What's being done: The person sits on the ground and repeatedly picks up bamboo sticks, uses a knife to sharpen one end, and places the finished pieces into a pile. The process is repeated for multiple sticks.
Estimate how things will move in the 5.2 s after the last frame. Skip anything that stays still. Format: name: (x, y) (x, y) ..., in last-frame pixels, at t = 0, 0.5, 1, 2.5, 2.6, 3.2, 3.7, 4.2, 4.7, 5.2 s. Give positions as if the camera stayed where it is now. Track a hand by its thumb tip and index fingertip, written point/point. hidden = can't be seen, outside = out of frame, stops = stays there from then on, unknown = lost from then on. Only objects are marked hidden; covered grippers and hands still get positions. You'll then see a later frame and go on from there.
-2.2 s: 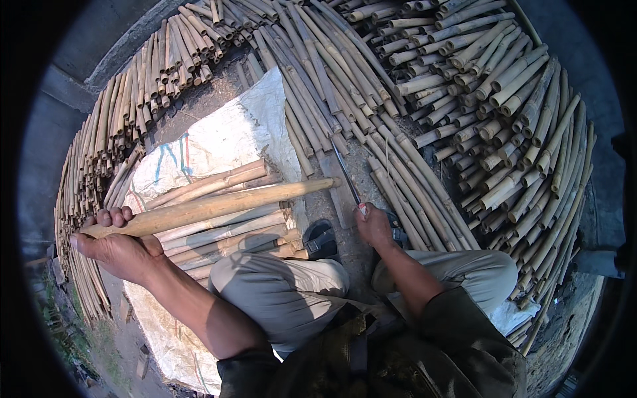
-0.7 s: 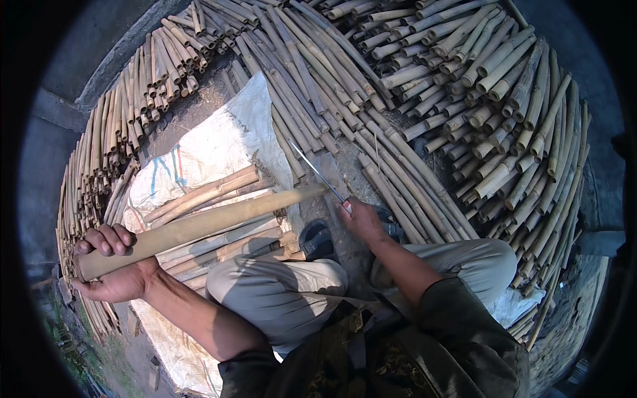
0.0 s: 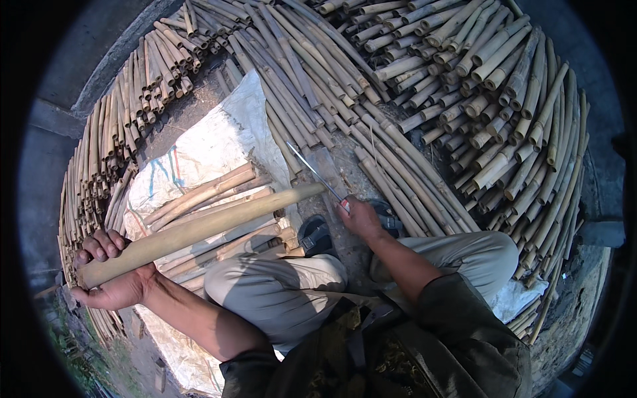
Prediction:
long knife with red handle: (324, 183) (341, 178) (323, 178) (328, 181) (332, 183) (338, 182) (350, 181) stops
smooth tan bamboo stick: (209, 225) (214, 231) (216, 233) (226, 239) (225, 238) (219, 229) (174, 237) (156, 288) (141, 236) hidden
left hand: (74, 292)/(87, 254) (75, 291)/(89, 275) (72, 286)/(91, 283) (70, 283)/(97, 304) (69, 283)/(96, 303) (70, 286)/(86, 286) (85, 287)/(84, 271) (216, 165)/(202, 138) (179, 186)/(177, 161) (184, 184)/(180, 168)
right hand: (342, 207)/(349, 205) (348, 202)/(356, 203) (340, 205)/(347, 203) (344, 203)/(351, 200) (346, 204)/(354, 202) (348, 206)/(357, 183) (327, 207)/(327, 193) (270, 229)/(265, 211) (298, 148)/(305, 135) (403, 17)/(417, 18)

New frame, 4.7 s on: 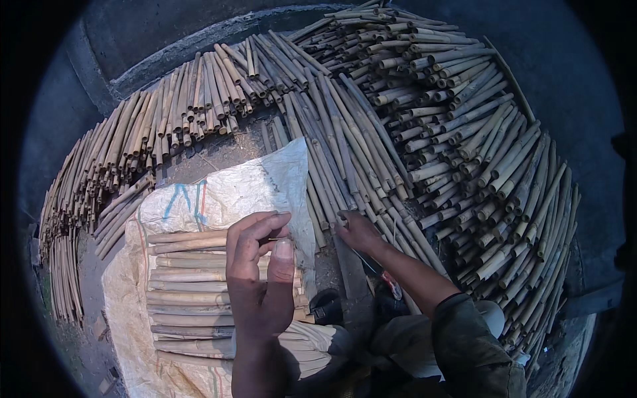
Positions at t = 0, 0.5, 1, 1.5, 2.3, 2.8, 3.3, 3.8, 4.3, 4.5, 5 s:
long knife with red handle: (372, 268) (372, 268) (372, 268) (372, 268) (372, 268) (372, 268) (372, 268) (364, 260) (368, 280) (383, 270) (327, 248)
tan bamboo stick with a node: hidden hidden (476, 81) (480, 81) (489, 86) (459, 127) (386, 175) (354, 196) (321, 239) (341, 245) (377, 270)
left hand: (287, 243)/(284, 218) (255, 234)/(252, 217) (267, 221)/(263, 209) (267, 221)/(261, 208) (255, 227)/(255, 212) (305, 236)/(293, 216) (284, 212)/(287, 209) (195, 223)/(206, 201) (156, 232)/(172, 209) (175, 240)/(190, 225) (252, 240)/(255, 227)
right hand: (336, 227)/(341, 216) (443, 126)/(452, 128) (445, 103)/(457, 96) (457, 97)/(468, 94) (492, 106)/(492, 114) (416, 170)/(405, 172) (360, 251)/(365, 250) (384, 284)/(389, 275) (365, 301)/(366, 310) (376, 301)/(375, 303) (354, 303)/(357, 293)

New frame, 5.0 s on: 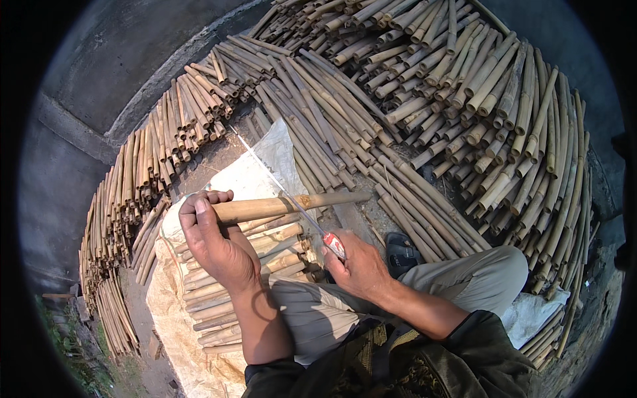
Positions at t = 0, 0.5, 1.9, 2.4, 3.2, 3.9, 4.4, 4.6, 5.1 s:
long knife with red handle: (297, 205) (309, 199) (336, 196) (322, 189) (312, 193) (307, 201) (326, 202) (306, 197) (332, 203)
tan bamboo stick with a node: (291, 204) (313, 202) (330, 204) (331, 205) (319, 210) (308, 216) (314, 219) stops
left hand: (198, 204)/(203, 196) (204, 207)/(208, 196) (172, 220)/(214, 248) (170, 220)/(213, 234) (148, 251)/(211, 244) (149, 241)/(202, 238) (146, 256)/(200, 245) (147, 250)/(201, 240) (148, 237)/(196, 234)
right hand: (332, 252)/(335, 242) (326, 239)/(329, 232) (342, 232)/(348, 229) (345, 234)/(349, 229) (345, 235)/(352, 230) (342, 246)/(348, 241) (344, 243)/(350, 240) (342, 245)/(348, 243) (348, 240)/(355, 239)

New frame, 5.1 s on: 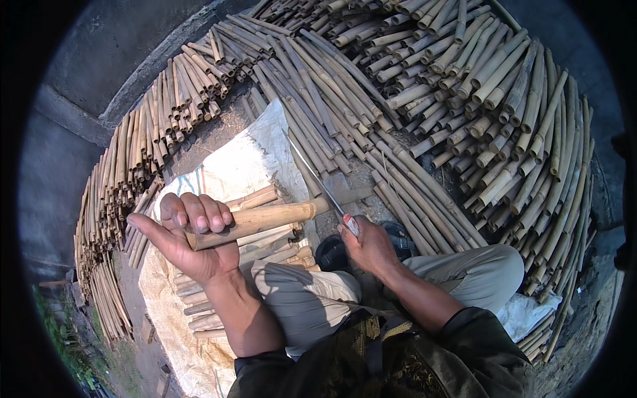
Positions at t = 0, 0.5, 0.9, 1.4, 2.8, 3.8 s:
long knife with red handle: (325, 189) (308, 190) (290, 201) (358, 199) hidden (370, 159)
tan bamboo stick with a node: (305, 210) (306, 218) (305, 219) (289, 208) (243, 195) hidden
left hand: (130, 226)/(178, 224) (132, 221)/(191, 255) (133, 216)/(194, 263) (125, 216)/(162, 229) (294, 281)/(297, 234) (318, 234)/(314, 214)
right hand: (340, 230)/(348, 228) (337, 238)/(342, 231) (336, 245)/(343, 237) (367, 225)/(374, 219) (291, 169)/(287, 179) (429, 61)/(441, 62)

